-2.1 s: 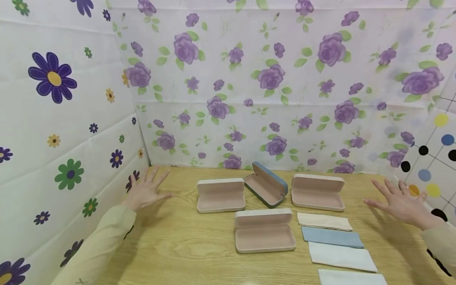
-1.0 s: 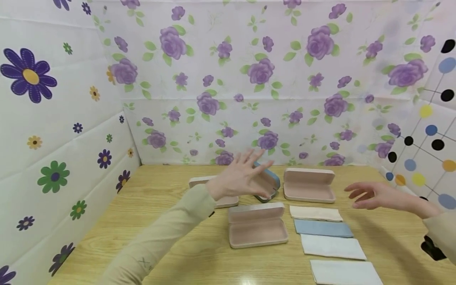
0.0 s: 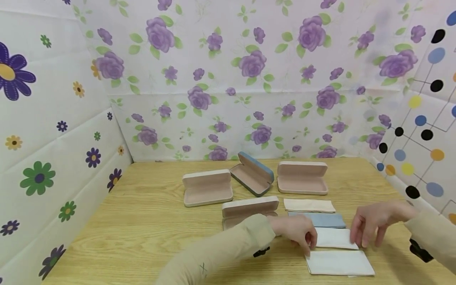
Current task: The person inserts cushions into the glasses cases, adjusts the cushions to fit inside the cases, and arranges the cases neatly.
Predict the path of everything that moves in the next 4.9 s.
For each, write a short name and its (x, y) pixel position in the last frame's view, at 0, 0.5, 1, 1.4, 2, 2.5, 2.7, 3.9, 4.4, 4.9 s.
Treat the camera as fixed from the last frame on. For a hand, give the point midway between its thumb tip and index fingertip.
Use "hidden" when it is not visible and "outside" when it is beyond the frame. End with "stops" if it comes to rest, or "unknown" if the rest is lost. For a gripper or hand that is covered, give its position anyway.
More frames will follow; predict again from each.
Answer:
white folded cloth: (340, 263) (340, 263) (339, 260) (333, 244) (318, 219) (295, 222) (282, 223) (251, 223) stops
left hand: (307, 248) (307, 252) (306, 246) (303, 233) (289, 216) (270, 224) (258, 224) (226, 219) stops
right hand: (353, 238) (353, 246) (357, 246) (352, 232) (333, 206) (306, 202) (296, 205) (273, 213) stops

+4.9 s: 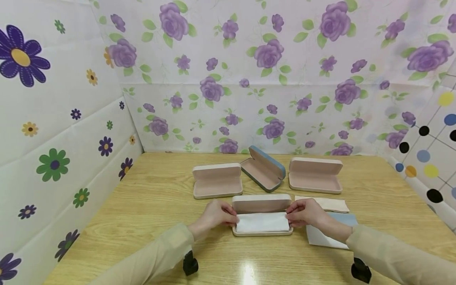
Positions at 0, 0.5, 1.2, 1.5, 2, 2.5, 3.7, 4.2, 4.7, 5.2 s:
left hand: (235, 216) (230, 208) (235, 200) (237, 200) (238, 200) (237, 196) (239, 194) (238, 196) stops
right hand: (282, 213) (288, 206) (284, 197) (282, 198) (280, 198) (280, 196) (281, 194) (281, 197) stops

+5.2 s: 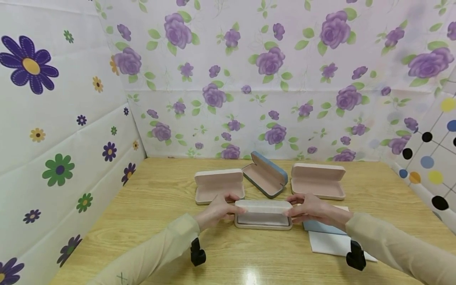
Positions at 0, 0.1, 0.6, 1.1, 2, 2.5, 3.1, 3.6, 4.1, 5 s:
white glasses case: (263, 215) (263, 214) (263, 214) (263, 214) (225, 214) (202, 216) (177, 213) (162, 205) (157, 199) (159, 190)
left hand: (239, 203) (239, 203) (240, 208) (239, 210) (202, 213) (179, 215) (156, 209) (144, 202) (138, 198) (140, 187)
right hand: (282, 204) (282, 204) (281, 208) (282, 210) (245, 213) (222, 215) (197, 214) (180, 206) (175, 199) (177, 189)

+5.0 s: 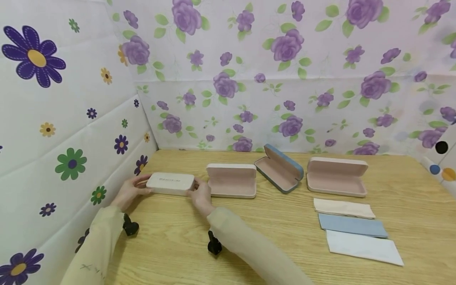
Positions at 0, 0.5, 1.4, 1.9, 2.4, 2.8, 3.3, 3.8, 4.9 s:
white folded cloth: (364, 248) (364, 248) (364, 248) (364, 248) (364, 248) (364, 248) (364, 248) (384, 257) (364, 221)
left hand: (151, 181) (150, 179) (207, 164) (259, 171) (305, 199) (322, 221) (328, 230) (329, 234) (322, 208)
right hand: (188, 184) (188, 182) (230, 167) (283, 167) (333, 183) (357, 208) (379, 230) (385, 239) (374, 209)

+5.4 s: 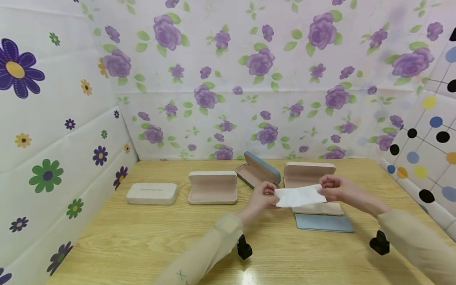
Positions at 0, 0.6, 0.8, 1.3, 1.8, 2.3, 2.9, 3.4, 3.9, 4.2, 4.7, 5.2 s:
white folded cloth: (300, 196) (258, 188) (247, 189) (225, 189) (213, 190) (212, 191) stops
left hand: (274, 193) (234, 184) (224, 184) (203, 184) (193, 185) (193, 188) (193, 190) (190, 182) (191, 173) (192, 172) (194, 173) (197, 172)
right hand: (314, 188) (275, 182) (266, 183) (243, 183) (230, 185) (229, 186) (229, 185) (236, 178) (233, 171) (229, 170) (227, 172) (230, 174)

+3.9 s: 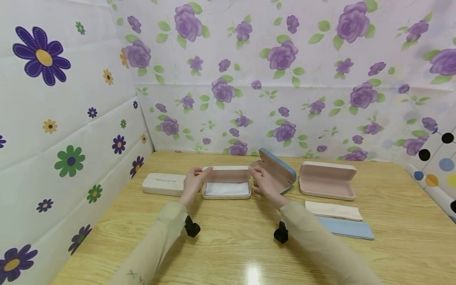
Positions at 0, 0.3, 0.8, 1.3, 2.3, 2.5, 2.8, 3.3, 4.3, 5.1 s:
left hand: (206, 167) (206, 166) (208, 168) (211, 167) (212, 176) (212, 178) (212, 180) (212, 187) stops
right hand: (248, 168) (243, 167) (241, 168) (244, 171) (242, 177) (243, 178) (242, 178) (242, 185) stops

